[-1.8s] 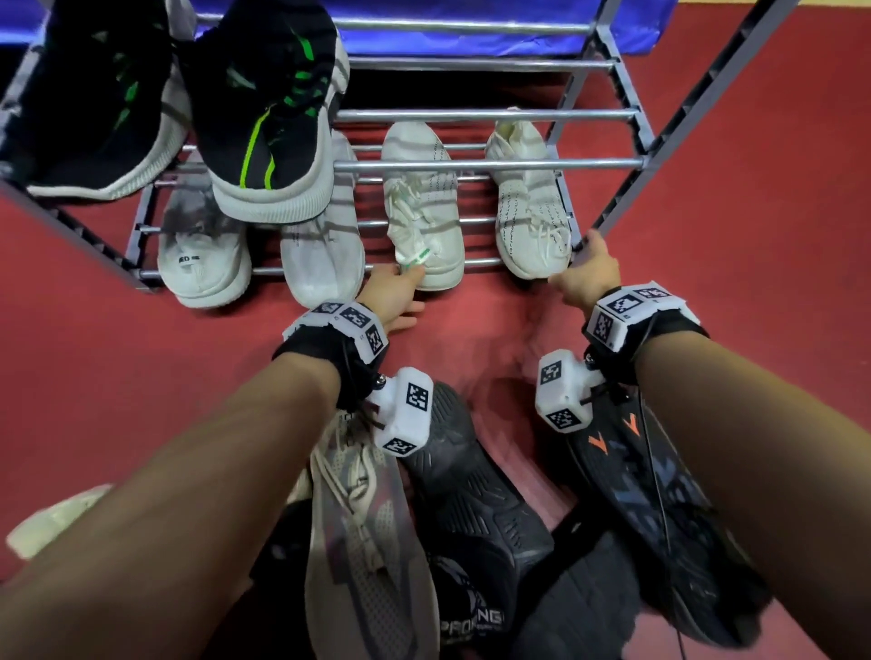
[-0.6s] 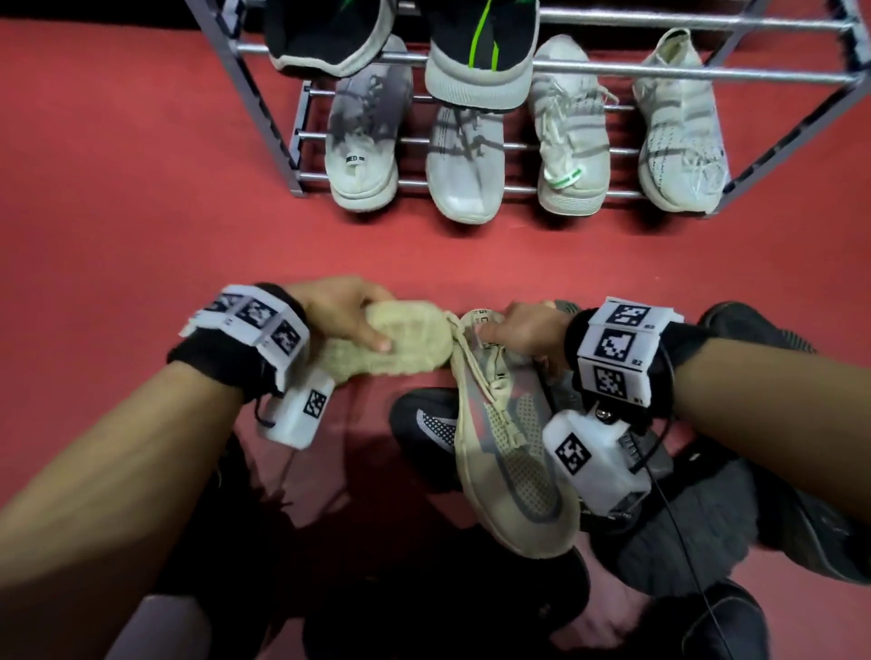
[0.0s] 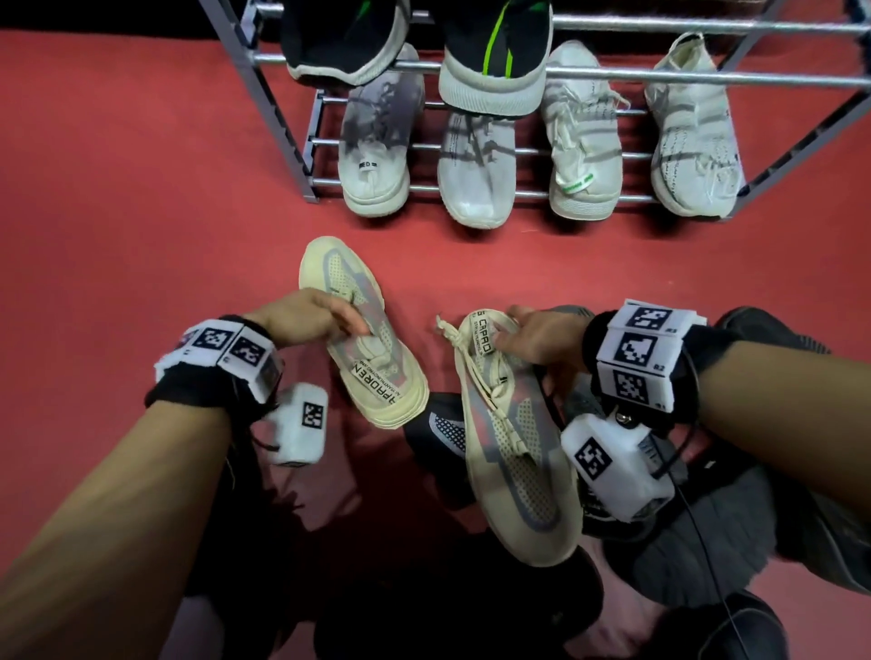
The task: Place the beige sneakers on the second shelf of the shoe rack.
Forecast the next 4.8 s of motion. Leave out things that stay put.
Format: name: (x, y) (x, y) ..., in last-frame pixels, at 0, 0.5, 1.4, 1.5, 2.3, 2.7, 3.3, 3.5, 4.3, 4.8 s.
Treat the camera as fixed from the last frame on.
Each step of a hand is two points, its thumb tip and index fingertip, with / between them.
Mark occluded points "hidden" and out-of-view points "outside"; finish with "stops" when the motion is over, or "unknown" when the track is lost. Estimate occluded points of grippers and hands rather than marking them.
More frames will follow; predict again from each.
beige knit sneaker: (363, 333) (360, 326) (161, 86) (120, 1) (489, 83) outside outside outside outside outside
beige knit sneaker: (514, 435) (518, 435) (541, 286) (541, 251) (764, 91) (814, 70) (823, 11) (810, 38) outside outside
left hand: (349, 340)/(374, 337) (434, 356)/(337, 346) (320, 167)/(114, 119) (313, 94)/(65, 50) (508, 172)/(387, 80) (780, 36)/(638, 41) (726, 75)/(617, 42) (745, 108)/(620, 48) (688, 72)/(632, 18) (666, 83)/(644, 22)
right hand: (494, 335)/(506, 329) (486, 381)/(530, 319) (519, 231)/(523, 124) (527, 187)/(533, 72) (807, 2)/outside (853, 24)/(835, 11) outside (840, 32)/(819, 25) (852, 33)/(810, 37) (848, 43)/(816, 36)

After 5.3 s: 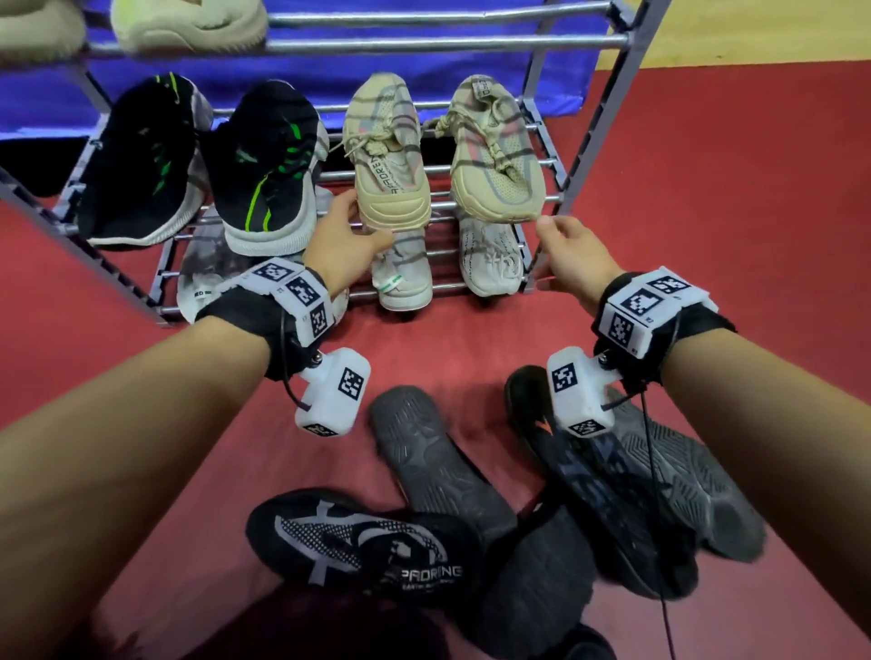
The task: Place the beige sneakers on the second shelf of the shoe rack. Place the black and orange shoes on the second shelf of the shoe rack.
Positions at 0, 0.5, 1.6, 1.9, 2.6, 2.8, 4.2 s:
black shoe with orange heel strap: (435, 463) (435, 463) (435, 375) (432, 438) (416, 503) (417, 505) (402, 403)
black shoe with orange heel strap: (694, 483) (694, 483) (694, 483) (694, 483) (694, 483) (694, 483) (649, 487)
left hand: (393, 234)/(371, 196) (455, 360)/(446, 338) (445, 341)/(452, 302) (407, 507)/(463, 437) (413, 477)/(412, 513) (415, 524)/(414, 474) (359, 384)/(382, 406)
right hand: (537, 215)/(532, 224) (544, 354)/(557, 349) (535, 441)/(559, 377) (562, 420)/(584, 402) (556, 408)/(590, 405) (562, 409)/(591, 406) (645, 484)/(679, 466)

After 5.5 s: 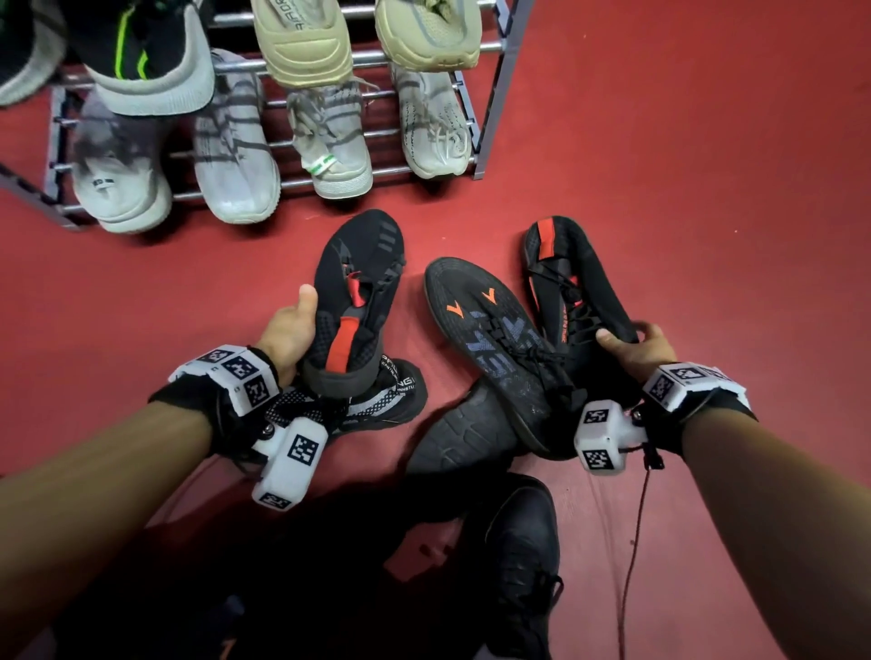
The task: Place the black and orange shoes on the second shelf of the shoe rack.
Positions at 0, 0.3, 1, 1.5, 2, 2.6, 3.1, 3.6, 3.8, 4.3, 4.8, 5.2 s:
black shoe with orange heel strap: (352, 302) (353, 301) (304, 269) outside outside outside outside outside outside outside outside outside
black shoe with orange heel strap: (574, 299) (581, 293) (542, 247) outside outside outside outside outside outside outside outside outside
left hand: (307, 280)/(334, 316) (292, 292)/(325, 327) (299, 221)/(277, 171) outside outside outside outside outside outside outside outside outside
right hand: (595, 330)/(624, 329) (609, 289)/(628, 266) (547, 220)/(552, 226) outside outside outside outside outside outside outside outside outside

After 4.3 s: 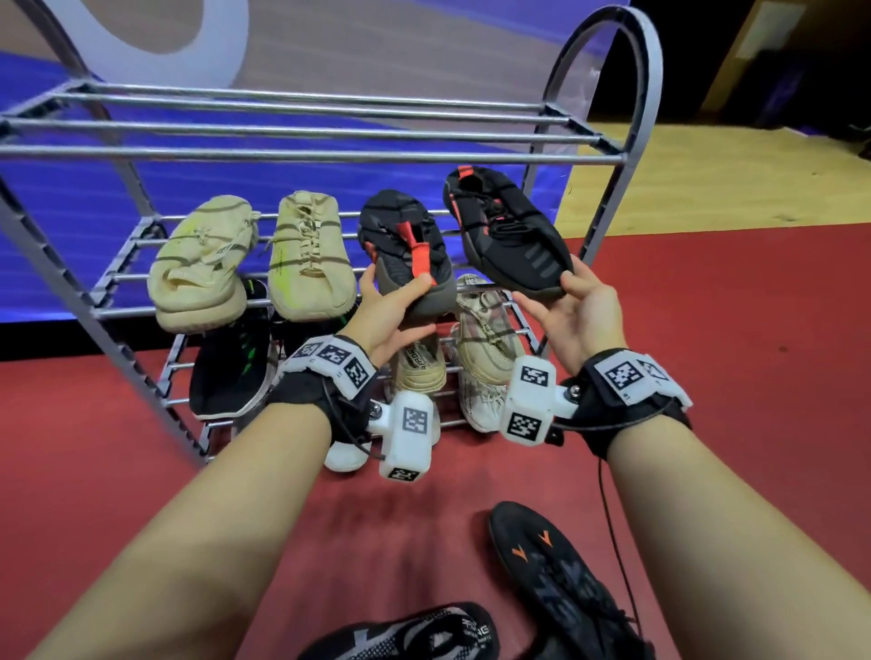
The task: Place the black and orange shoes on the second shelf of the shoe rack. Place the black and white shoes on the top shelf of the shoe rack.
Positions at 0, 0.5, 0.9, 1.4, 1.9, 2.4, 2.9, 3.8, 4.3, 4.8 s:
black shoe with orange heel strap: (407, 252) (407, 249) (409, 247) (406, 254) (391, 262) stops
black and white mesh shoe: (401, 637) (401, 637) (401, 637) (401, 637) (401, 637) (401, 637) (427, 642) (415, 655) outside (343, 619)
black and white mesh shoe: outside outside outside outside outside outside outside (449, 533) (444, 535) (440, 524)
left hand: (429, 281)/(382, 264) (431, 292)/(382, 260) (429, 287)/(382, 257) (423, 296)/(380, 272) (446, 451)/(434, 473) (380, 595)/(363, 588) (404, 659)/(388, 610) (391, 654)/(385, 620) outside/(333, 658) (310, 597)/(283, 599)
right hand: (555, 284)/(547, 250) (535, 294)/(531, 276) (537, 295)/(531, 275) (547, 289)/(533, 280) (507, 474)/(511, 470) (483, 616)/(503, 633) (515, 657)/(568, 653) (500, 579)/(489, 594) (445, 554)/(473, 572) (453, 532)/(457, 558)

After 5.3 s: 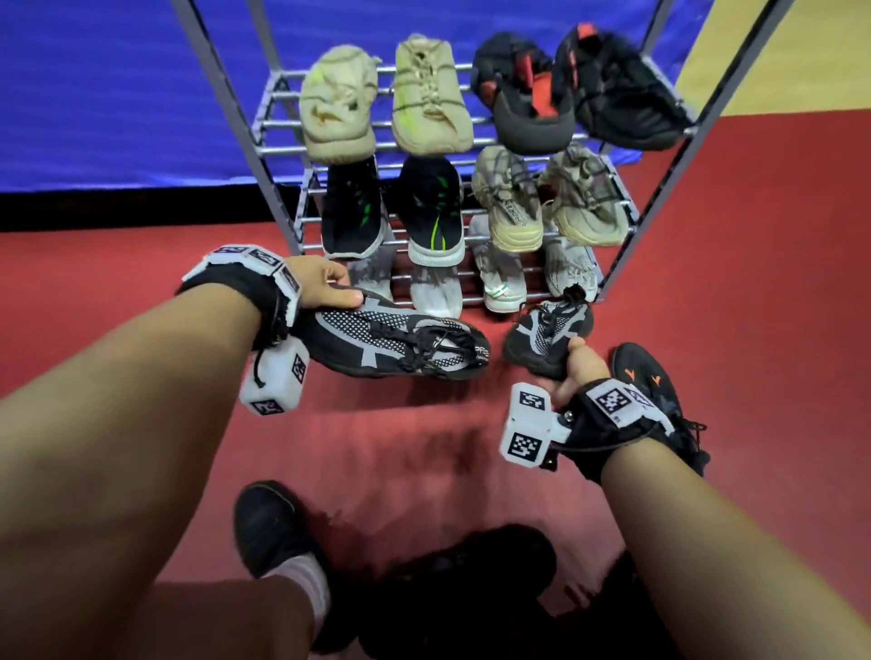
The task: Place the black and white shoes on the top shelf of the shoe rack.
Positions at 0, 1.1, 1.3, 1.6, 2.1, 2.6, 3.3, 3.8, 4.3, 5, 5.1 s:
black and white mesh shoe: (392, 340) (345, 65) outside outside outside outside outside outside outside outside outside
black and white mesh shoe: (548, 333) (600, 32) outside outside outside outside outside outside outside outside outside
left hand: (362, 299)/(336, 301) outside outside outside outside outside outside outside outside outside outside
right hand: (561, 333)/(542, 341) (671, 34)/(627, 52) outside outside outside outside outside outside outside outside outside

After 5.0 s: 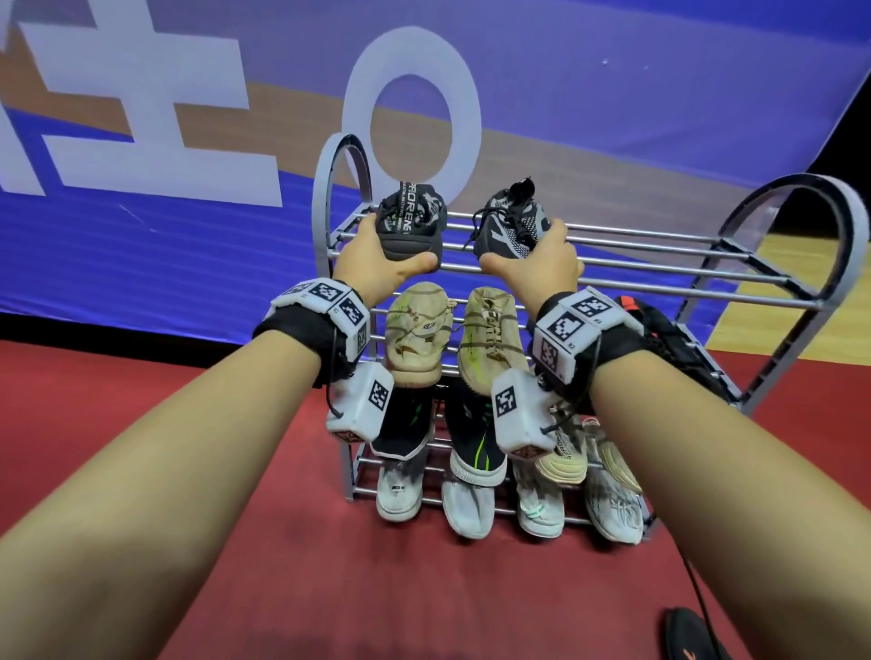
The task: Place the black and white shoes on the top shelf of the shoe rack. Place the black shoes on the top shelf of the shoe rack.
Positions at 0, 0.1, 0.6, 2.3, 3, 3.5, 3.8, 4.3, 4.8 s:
black and white mesh shoe: (510, 225) (509, 231) (522, 242) hidden hidden hidden hidden hidden hidden
black sneaker with orange V marks: (691, 637) (691, 637) (691, 637) outside outside outside outside outside outside
black sneaker with orange V marks: hidden hidden hidden outside outside outside (542, 656) (533, 641) (547, 639)
left hand: (437, 255)/(392, 220) (434, 257)/(392, 222) (464, 360)/(435, 336) outside (585, 650)/(549, 612) outside/(546, 635) (570, 648)/(539, 560) outside/(478, 634) outside/(514, 589)
right hand: (486, 249)/(549, 223) (510, 227)/(554, 225) (596, 372)/(590, 367) outside outside outside outside outside outside

